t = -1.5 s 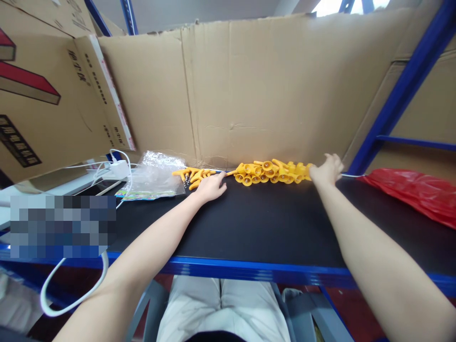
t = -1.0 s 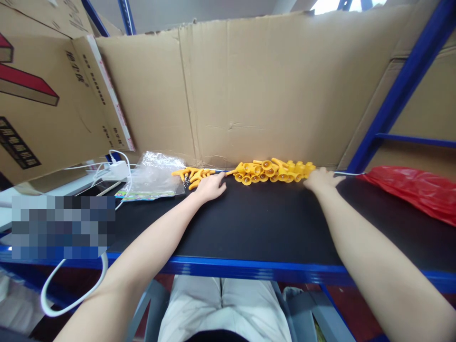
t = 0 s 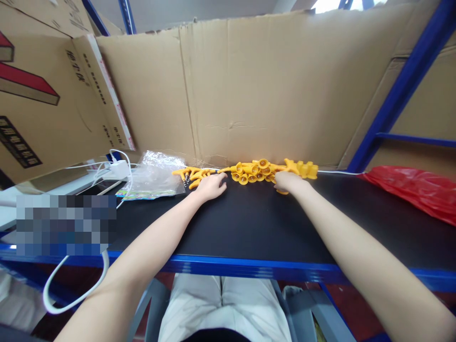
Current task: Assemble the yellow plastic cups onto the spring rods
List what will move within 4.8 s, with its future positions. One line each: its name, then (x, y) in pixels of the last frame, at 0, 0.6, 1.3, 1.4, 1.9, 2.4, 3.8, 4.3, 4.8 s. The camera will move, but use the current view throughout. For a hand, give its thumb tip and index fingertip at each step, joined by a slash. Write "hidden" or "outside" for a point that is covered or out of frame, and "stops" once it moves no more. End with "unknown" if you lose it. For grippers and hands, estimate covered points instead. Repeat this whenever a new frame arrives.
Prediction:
yellow plastic cup: (283, 190) (251, 185) (250, 183) (250, 183) (250, 183) (250, 183) (245, 186) stops
yellow spring rod: hidden hidden hidden (215, 167) (215, 171) (218, 187) (226, 192) (228, 188) (227, 188)
left hand: (225, 184)/(227, 177) (212, 188)/(216, 186) (213, 171)/(217, 169) (215, 167)/(217, 165) (217, 173)/(220, 171) (225, 171)/(222, 171) (232, 191)/(226, 192) (226, 181)/(228, 181) (223, 192)/(223, 189)
right hand: (278, 188)/(278, 186) (246, 195)/(250, 187) (245, 192)/(251, 188) (245, 192)/(251, 188) (245, 192)/(252, 188) (244, 192)/(251, 187) (248, 190)/(243, 187) (246, 190)/(242, 186) (244, 191)/(241, 188)

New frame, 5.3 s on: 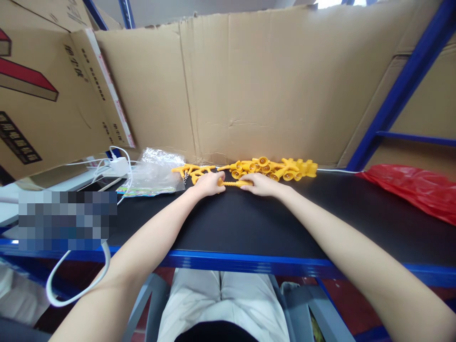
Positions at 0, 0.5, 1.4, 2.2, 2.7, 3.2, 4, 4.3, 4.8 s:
right hand: (242, 188)/(238, 183) (245, 189)/(241, 182) (248, 183)/(249, 181) (247, 185)/(252, 182) (246, 182)/(250, 185) (245, 178)/(250, 189) (241, 188)/(250, 189) (240, 188)/(242, 184) (241, 187)/(244, 186)

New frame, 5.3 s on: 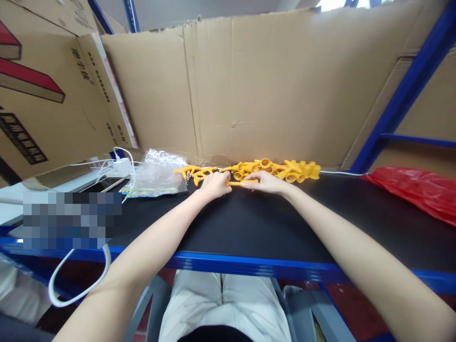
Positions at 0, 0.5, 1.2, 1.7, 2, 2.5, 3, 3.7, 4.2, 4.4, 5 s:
yellow plastic cup: (250, 183) (247, 184) (247, 182) (250, 185) (250, 184) (247, 169) (278, 163) (278, 169) hidden hidden hidden
yellow spring rod: (233, 184) (230, 183) (230, 182) (233, 184) (233, 184) (229, 171) (270, 153) hidden hidden hidden hidden
yellow spring rod: hidden hidden hidden hidden hidden hidden hidden (212, 170) (221, 178) (223, 181) (233, 186)
left hand: (227, 187)/(228, 181) (225, 187)/(225, 181) (225, 186)/(226, 180) (227, 187)/(228, 181) (227, 187)/(228, 181) (228, 177)/(227, 164) (210, 182)/(212, 177) (212, 168)/(212, 168) (221, 169)/(220, 167) (224, 174)/(223, 172) (232, 189)/(228, 190)
right hand: (243, 186)/(245, 187) (244, 191)/(246, 189) (242, 188)/(245, 189) (245, 190)/(245, 189) (246, 189)/(244, 187) (249, 175)/(248, 168) (276, 167)/(280, 161) (274, 171)/(282, 160) (273, 173)/(279, 163) (273, 172)/(278, 164) (312, 160)/(315, 152)

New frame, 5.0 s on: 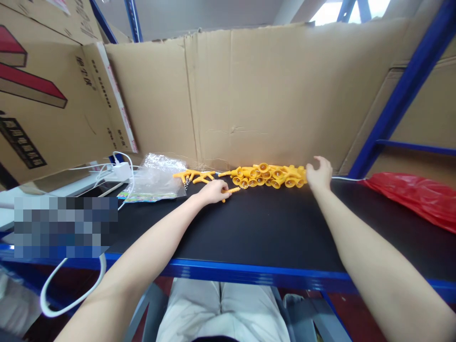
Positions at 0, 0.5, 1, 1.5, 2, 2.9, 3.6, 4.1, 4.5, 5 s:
left hand: (231, 194)/(227, 195) (232, 195)/(228, 195) (232, 195)/(228, 195) (231, 195)/(228, 195) (231, 195)/(228, 195) (230, 192)/(224, 192) (229, 193)/(227, 194) (228, 195)/(227, 192) (231, 194)/(229, 193) (226, 193)/(228, 186)
right hand: (310, 165)/(313, 158) (304, 183)/(306, 171) (301, 179)/(304, 168) (304, 177)/(307, 175) unknown

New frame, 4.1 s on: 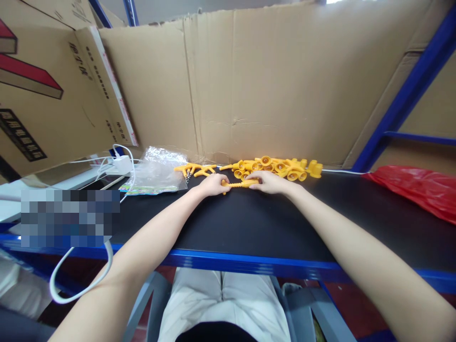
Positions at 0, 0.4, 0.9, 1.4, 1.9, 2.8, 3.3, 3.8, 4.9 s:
right hand: (251, 187)/(244, 181) (252, 188)/(247, 184) (254, 188)/(252, 181) (252, 178)/(251, 181) (252, 179)/(256, 184) (253, 186)/(252, 179) (252, 187)/(250, 181) (251, 180)/(253, 188) (250, 181)/(251, 181)

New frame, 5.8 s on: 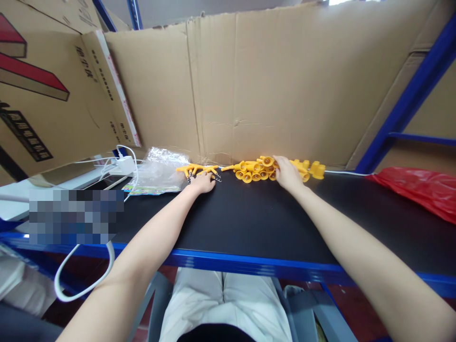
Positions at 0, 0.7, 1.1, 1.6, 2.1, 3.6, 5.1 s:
yellow plastic cup: hidden hidden hidden hidden (316, 168) hidden (254, 182)
yellow spring rod: hidden hidden hidden hidden (215, 178) (223, 181) (228, 185)
left hand: (216, 181)/(213, 176) (217, 181)/(214, 179) (218, 181)/(214, 180) (218, 181)/(214, 180) (219, 181)/(215, 180) (222, 184)/(222, 185) (224, 187)/(221, 185)
right hand: (277, 169)/(272, 156) (276, 172)/(274, 152) (320, 156)/(325, 144) (320, 175)/(329, 165) (320, 166)/(324, 158) unknown

